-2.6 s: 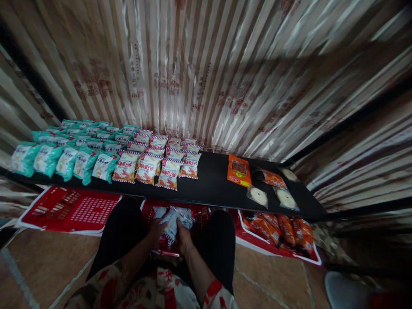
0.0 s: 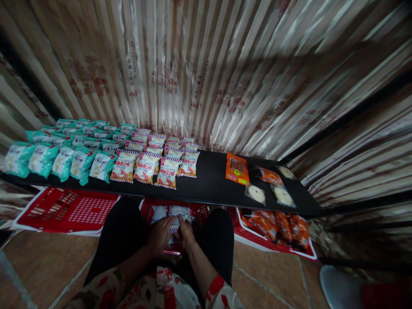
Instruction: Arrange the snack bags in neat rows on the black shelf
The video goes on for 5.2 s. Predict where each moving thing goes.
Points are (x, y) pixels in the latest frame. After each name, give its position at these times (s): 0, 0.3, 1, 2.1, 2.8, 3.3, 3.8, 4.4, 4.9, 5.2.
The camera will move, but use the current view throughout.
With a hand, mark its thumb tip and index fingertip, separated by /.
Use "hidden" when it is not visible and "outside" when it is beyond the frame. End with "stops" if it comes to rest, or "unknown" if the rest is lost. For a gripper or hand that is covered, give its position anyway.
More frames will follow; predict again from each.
white and red snack bag with striped edges: (174, 227) (173, 223) (168, 225) (174, 219) (180, 213) (181, 210) (184, 205) (190, 200) (191, 193) (195, 189)
right hand: (179, 214)/(181, 217) (181, 215)/(187, 213) (167, 226)/(169, 220) (176, 217)/(178, 216) unknown

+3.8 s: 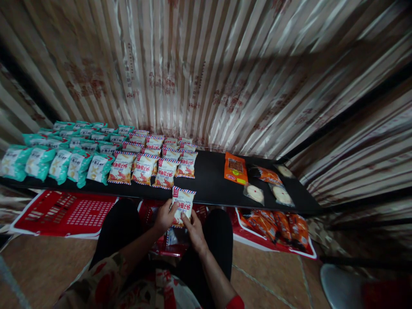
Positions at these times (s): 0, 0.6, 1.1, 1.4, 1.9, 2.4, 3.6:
white and red snack bag with striped edges: (182, 206) (188, 201) (189, 194) (193, 190) (193, 185) (193, 180) (188, 176)
left hand: (178, 203)/(179, 205) (183, 214)/(181, 201) (183, 207)/(181, 196) (186, 203)/(185, 195) (181, 199)/(183, 190) stops
right hand: (183, 214)/(182, 210) (188, 210)/(188, 204) (192, 205)/(191, 198) (195, 201)/(194, 196) (194, 194)/(194, 190) (193, 188)/(193, 184) (191, 182)/(193, 177)

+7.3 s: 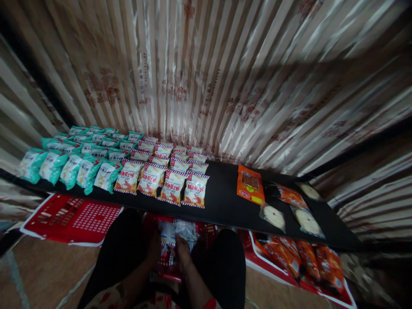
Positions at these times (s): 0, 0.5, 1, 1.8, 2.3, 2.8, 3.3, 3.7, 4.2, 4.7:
white and red snack bag with striped edges: (167, 240) (171, 244) (168, 246) (167, 256) (170, 257) (170, 247) (171, 248) (173, 250) (173, 249) (174, 253)
left hand: (165, 240)/(166, 237) (164, 250)/(164, 252) (169, 240)/(169, 242) (168, 245)/(165, 242) unknown

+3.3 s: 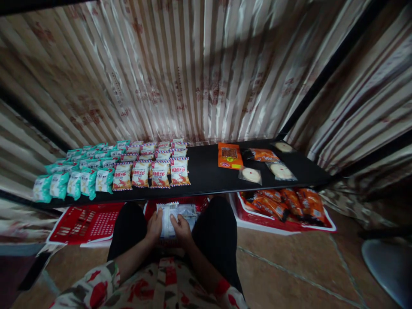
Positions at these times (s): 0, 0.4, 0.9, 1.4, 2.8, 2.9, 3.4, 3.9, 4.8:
white and red snack bag with striped edges: (167, 221) (168, 221) (169, 220) (170, 222) (166, 223) (166, 223) (164, 219) (159, 224) (175, 217)
left hand: (161, 209)/(164, 213) (162, 208)/(165, 211) (160, 210)/(163, 209) (161, 215)/(166, 207) (171, 244)/(167, 213) (171, 246)/(167, 213) (163, 226)/(165, 212) (163, 219)/(168, 216) (177, 208)/(178, 210)
right hand: (171, 215)/(170, 219) (174, 214)/(168, 215) (172, 213)/(170, 214) (172, 212)/(170, 214) (170, 208)/(169, 218) (170, 208)/(169, 219) (171, 211)/(170, 218) (163, 216)/(161, 213) (176, 213)/(175, 204)

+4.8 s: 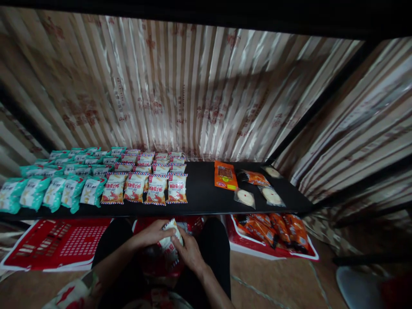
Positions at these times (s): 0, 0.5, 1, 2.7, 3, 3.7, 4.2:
white and red snack bag with striped edges: (171, 241) (191, 230) (198, 217) (205, 190) (205, 187) (204, 176) (199, 167)
left hand: (175, 231)/(174, 232) (189, 213)/(187, 208) (197, 201)/(193, 205) (200, 193)/(199, 193) (200, 190)/(199, 189) (203, 187)/(198, 180) (200, 180)/(195, 176)
right hand: (174, 237)/(171, 226) (194, 221)/(187, 220) (200, 210)/(193, 213) (208, 195)/(203, 195) (209, 193)/(205, 192) (207, 181)/(206, 185) (202, 173)/(202, 175)

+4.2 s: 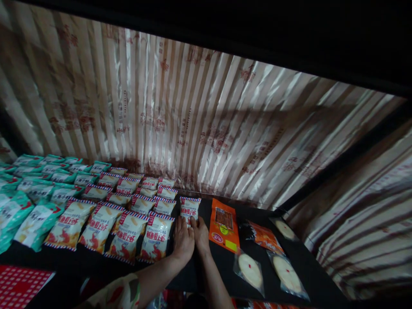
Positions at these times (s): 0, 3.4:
white and red snack bag with striped edges: (189, 213) (177, 200)
left hand: (189, 229)/(184, 218) (172, 304)/(177, 278)
right hand: (192, 217)/(192, 219) (174, 284)/(175, 265)

